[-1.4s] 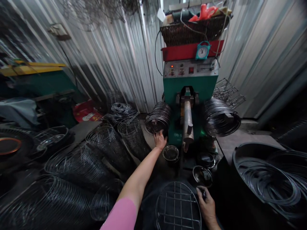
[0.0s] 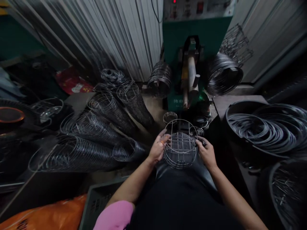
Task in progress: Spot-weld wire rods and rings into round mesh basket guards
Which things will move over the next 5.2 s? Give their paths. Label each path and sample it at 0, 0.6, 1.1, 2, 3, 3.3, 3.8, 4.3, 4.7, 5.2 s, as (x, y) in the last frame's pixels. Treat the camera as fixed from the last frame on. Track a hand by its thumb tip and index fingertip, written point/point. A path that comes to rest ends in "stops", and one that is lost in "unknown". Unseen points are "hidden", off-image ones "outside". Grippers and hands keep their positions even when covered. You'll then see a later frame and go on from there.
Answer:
round wire mesh basket: (180, 151) (180, 152) (180, 153) (184, 149) (180, 153) (176, 155) (181, 127) (189, 129) (186, 130) (187, 124)
thin wire ring: (181, 136) (181, 147) (181, 148) (182, 147) (181, 148) (177, 153) (179, 124) (190, 124) (189, 122) (188, 114)
small dark metal hand tool: (204, 144) (199, 150) (200, 153) (208, 138) (213, 144) (205, 152) (205, 137) (197, 131) (195, 132) hidden
left hand: (169, 135)/(168, 131) (168, 143)/(170, 136) (171, 147)/(168, 138) (176, 156)/(169, 136) (184, 136)/(183, 136) (175, 145)/(177, 136) (175, 139)/(174, 122) (186, 137)/(185, 122) (185, 132)/(184, 118) (185, 125)/(183, 112)
right hand: (196, 140)/(194, 138) (195, 149)/(194, 141) (191, 153)/(194, 144) (202, 139)/(202, 134) (206, 140)/(206, 139) (201, 149)/(199, 148) (197, 143)/(197, 136) (192, 133)/(191, 132) (190, 133)/(186, 129) (188, 123)/(185, 123)

